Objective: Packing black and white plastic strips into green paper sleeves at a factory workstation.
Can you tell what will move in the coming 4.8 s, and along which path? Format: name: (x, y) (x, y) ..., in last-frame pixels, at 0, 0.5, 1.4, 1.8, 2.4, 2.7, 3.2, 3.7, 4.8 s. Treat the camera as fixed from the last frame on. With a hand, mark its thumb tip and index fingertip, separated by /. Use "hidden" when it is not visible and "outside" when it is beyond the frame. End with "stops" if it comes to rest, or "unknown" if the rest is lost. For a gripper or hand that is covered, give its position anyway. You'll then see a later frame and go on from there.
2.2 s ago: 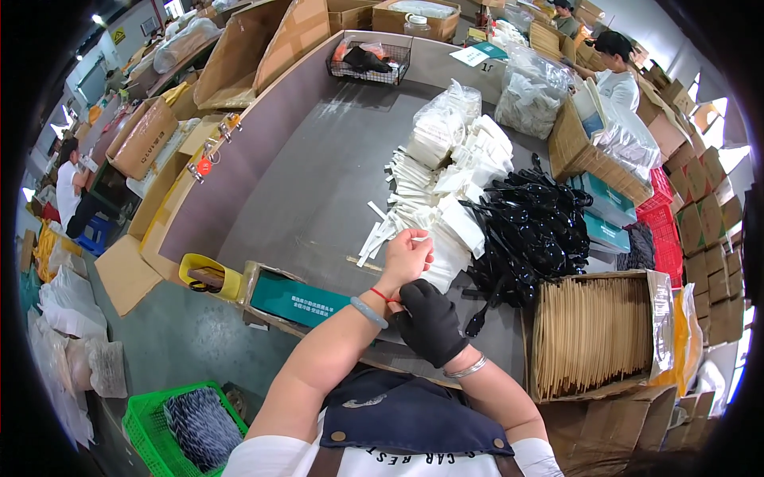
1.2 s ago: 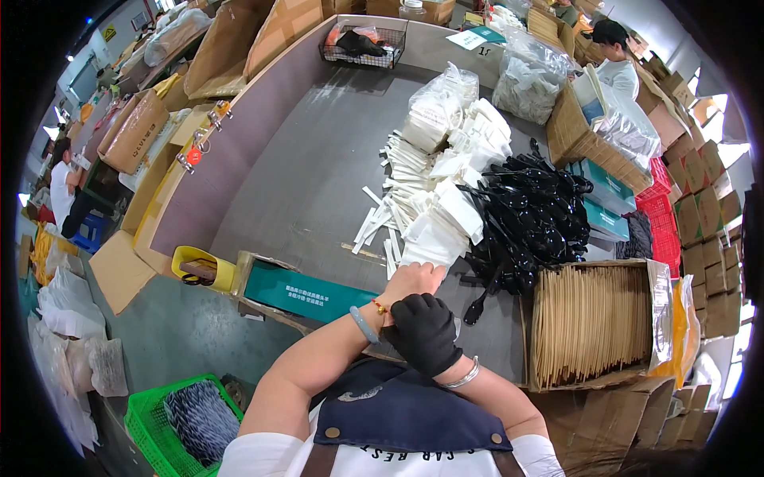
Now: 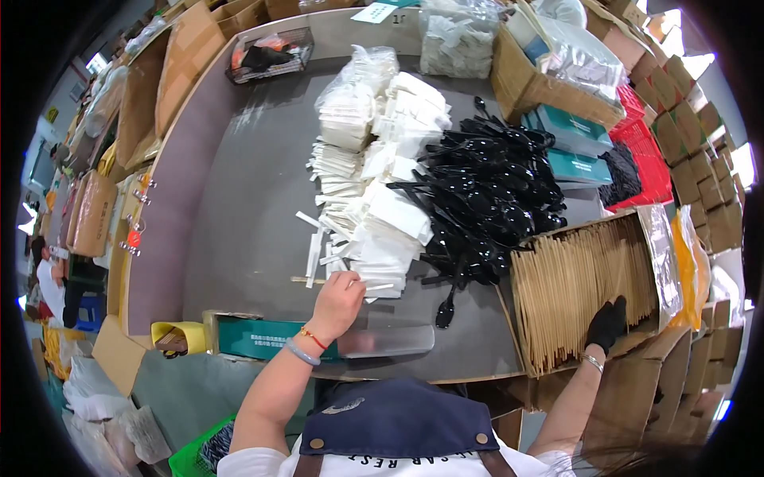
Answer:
clear plastic guide scoop: (387, 341) (387, 341) (387, 341) (387, 341) (387, 341) (383, 342) (393, 337) (369, 344) (371, 338)
green paper sleeve: (272, 339) (272, 339) (272, 339) (275, 340) (289, 343) (296, 342) (235, 273) stops
pair of wooden chopsticks: hidden (460, 279) (377, 322) (376, 346) (390, 348) hidden hidden hidden hidden
black plastic spoon: (446, 309) (446, 309) (384, 336) (370, 338) (370, 338) hidden hidden hidden hidden
folded white napkin packet: (382, 284) (379, 289) (375, 345) (357, 335) hidden hidden hidden hidden hidden
left hand: (355, 292)/(355, 289) (362, 300)/(361, 287) (354, 366)/(359, 342) (333, 364)/(329, 325) (357, 364)/(361, 327) (357, 356)/(373, 335) (332, 341)/(318, 316) (340, 344)/(310, 307) (367, 296)/(365, 285)
right hand: (607, 297)/(605, 299) (456, 306)/(466, 300) (405, 337)/(401, 323) (419, 346)/(406, 331) (401, 352)/(403, 345) (383, 356)/(387, 326) (410, 356)/(413, 322) (362, 363)/(363, 330) (596, 289)/(597, 286)

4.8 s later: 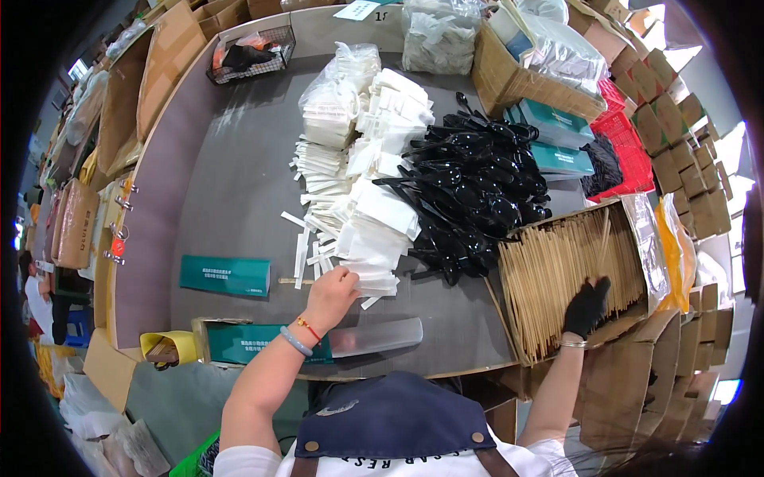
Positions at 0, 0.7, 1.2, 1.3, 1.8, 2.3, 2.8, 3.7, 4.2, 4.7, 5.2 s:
clear plastic guide scoop: (377, 337) (377, 337) (377, 337) (377, 337) (377, 337) (377, 337) (377, 337) (372, 333) (334, 342) (373, 337) (373, 337)
green paper sleeve: (265, 343) (265, 343) (265, 343) (265, 343) (265, 343) (266, 342) (280, 344) (211, 290) stops
pair of wooden chopsticks: (593, 256) (416, 182) (369, 336) (365, 335) (379, 297) (368, 334) (380, 339) hidden hidden hidden hidden
folded white napkin packet: (375, 281) (377, 286) (370, 340) (368, 341) (371, 326) (352, 337) hidden hidden hidden hidden hidden
left hand: (357, 294)/(355, 283) (364, 300)/(360, 292) (356, 367)/(360, 351) (360, 372)/(369, 354) (356, 362)/(362, 335) (331, 361)/(322, 321) (354, 356)/(359, 318) (334, 341)/(300, 308) (329, 315)/(309, 288) (325, 282)/(330, 275) (362, 295)/(363, 280)
right hand: (587, 278)/(587, 275) (424, 188)/(427, 182) (394, 344)/(399, 334) (390, 349)/(399, 338) (396, 318)/(402, 309) (413, 331)/(396, 317) (388, 340)/(391, 332) (406, 351)/(410, 318) (361, 349)/(361, 317) (578, 291)/(585, 284) (592, 287)/(593, 287)

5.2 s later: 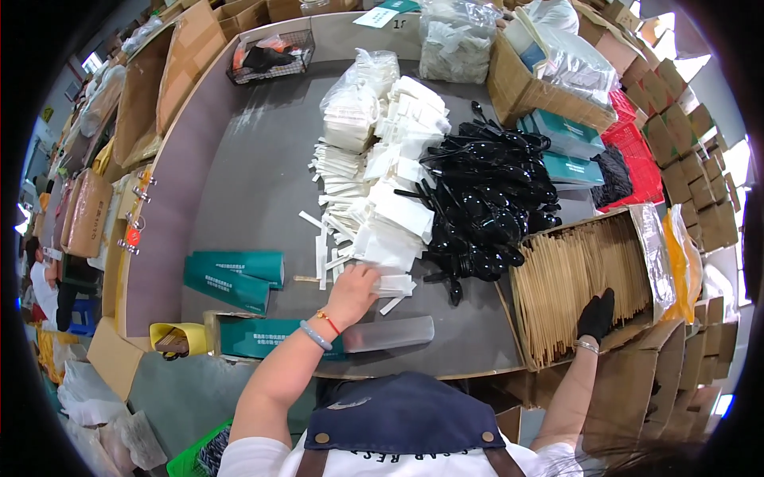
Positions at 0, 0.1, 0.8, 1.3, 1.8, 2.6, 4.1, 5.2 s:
green paper sleeve: (277, 339) (277, 339) (277, 339) (277, 339) (280, 337) (296, 339) (228, 280) (228, 280)
pair of wooden chopsticks: hidden (616, 261) (433, 211) (396, 308) (441, 316) (392, 340) hidden hidden
folded white napkin packet: (393, 285) (387, 285) (390, 334) (387, 333) (379, 335) hidden hidden hidden
folded white napkin packet: hidden hidden (378, 275) (378, 275) (378, 275) (378, 275) (378, 275) (391, 311)
left hand: (375, 296)/(376, 281) (374, 296)/(376, 280) (370, 349)/(378, 330) (373, 373)/(385, 351) (364, 364)/(363, 330) (367, 356)/(374, 319) (370, 327)/(359, 305) (373, 324)/(370, 312)
right hand: (598, 294)/(599, 295) (602, 294)/(600, 293) (453, 244)/(463, 237) (425, 332)/(426, 330) (441, 321)/(439, 315) (394, 341)/(399, 335) (421, 328)/(431, 299) (475, 300)/(487, 292)

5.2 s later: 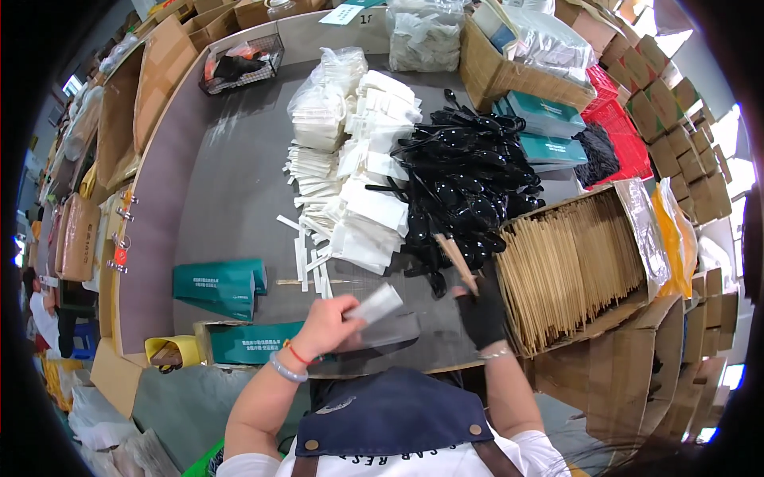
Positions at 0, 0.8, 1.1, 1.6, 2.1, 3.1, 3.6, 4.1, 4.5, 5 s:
clear plastic guide scoop: (382, 332) (382, 332) (382, 332) (382, 332) (370, 331) (358, 335) (373, 333) stops
green paper sleeve: (263, 342) (263, 342) (266, 341) (277, 341) (282, 341) (207, 295) stops
pair of wooden chopsticks: (457, 262) (380, 314) (396, 322) (374, 339) hidden hidden hidden hidden hidden hidden
pair of wooden chopsticks: hidden hidden hidden hidden hidden hidden hidden hidden (593, 259) (426, 212)
black plastic spoon: hidden (386, 329) (368, 328) (368, 328) hidden hidden hidden hidden hidden hidden
folded white napkin packet: (376, 306) (374, 333) (355, 336) hidden hidden hidden hidden hidden hidden hidden
folded white napkin packet: hidden hidden hidden hidden hidden hidden hidden (368, 260) (368, 261) (373, 332)
thin white toothpick packet: hidden hidden hidden hidden hidden hidden (326, 268) (332, 238) hidden hidden
left hand: (360, 321)/(356, 308) (355, 367)/(362, 338) (338, 363)/(336, 331) (356, 358)/(354, 321) (354, 346)/(367, 334) (334, 342)/(301, 309) (321, 276)/(316, 274) (350, 264)/(348, 258) (355, 267)/(353, 255) (360, 334)/(361, 323)
right hand: (462, 290)/(474, 282) (409, 333)/(407, 317) (426, 329)/(418, 317) (385, 344)/(376, 332) (386, 350)/(385, 320) (364, 357)/(362, 324) (510, 293)/(521, 278) (580, 287)/(584, 286) (577, 286)/(570, 286) (450, 246)/(459, 241)

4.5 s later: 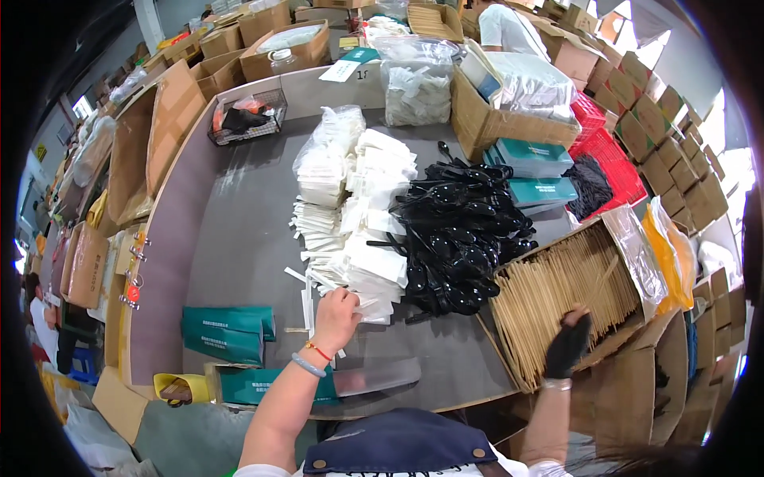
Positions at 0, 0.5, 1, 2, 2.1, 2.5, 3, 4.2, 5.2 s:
green paper sleeve: (275, 385) (275, 385) (275, 385) (275, 385) (275, 385) (275, 385) (292, 384) (218, 320) (218, 320)
pair of wooden chopsticks: (585, 290) (422, 262) (423, 301) (389, 370) (390, 370) (384, 380) (387, 384) hidden hidden
folded white napkin packet: (370, 310) (376, 376) (367, 378) (363, 376) (363, 376) (363, 376) hidden hidden hidden
left hand: (358, 316)/(356, 305) (364, 378)/(365, 367) (354, 404)/(359, 390) (352, 408)/(353, 385) (358, 407)/(359, 384) (339, 404)/(329, 371) (363, 398)/(361, 364) (342, 384)/(308, 354) (346, 307)/(344, 304)
right hand: (571, 318)/(564, 318) (446, 292)/(454, 288) (461, 316)/(465, 309) (431, 372)/(422, 361) (432, 373)/(422, 362) (428, 378)/(416, 367) (394, 386)/(394, 376) (388, 401)/(388, 369) (580, 315)/(584, 313)

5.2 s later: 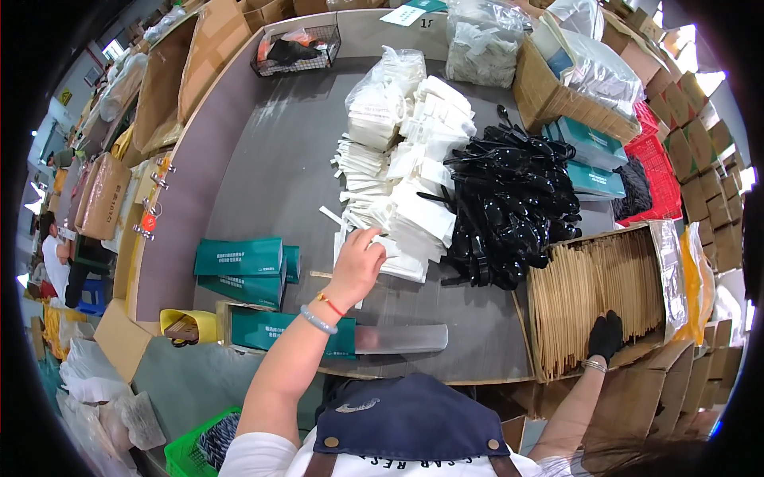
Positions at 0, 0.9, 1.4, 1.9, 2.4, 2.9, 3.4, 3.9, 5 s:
green paper sleeve: (291, 333) (291, 333) (291, 333) (291, 333) (290, 332) (308, 334) (303, 321) (238, 269) (238, 269)
pair of wooden chopsticks: hidden (473, 245) (495, 286) (437, 295) (394, 342) (409, 344) hidden hidden hidden
black plastic spoon: hidden hidden (447, 334) (410, 338) (396, 332) (396, 332) hidden hidden hidden
folded white napkin packet: (400, 262) (405, 334) (400, 341) (396, 341) (380, 336) hidden hidden hidden hidden
thin white toothpick packet: hidden (361, 285) (361, 285) (361, 285) (361, 285) (361, 285) (361, 285) (361, 285) (349, 258)
left hand: (380, 259)/(379, 255) (387, 341)/(386, 338) (378, 363)/(385, 353) (373, 367)/(382, 349) (349, 361)/(351, 326) (378, 356)/(383, 321) (356, 341)/(373, 327) (358, 339)/(329, 303) (347, 273)/(343, 271)
right hand: (604, 316)/(607, 315) (492, 270)/(497, 267) (481, 326)/(478, 328) (440, 332)/(439, 329) (434, 344)/(423, 331) (422, 343)/(423, 336) (429, 348)/(435, 316) (433, 356)/(439, 323) (600, 314)/(607, 309)

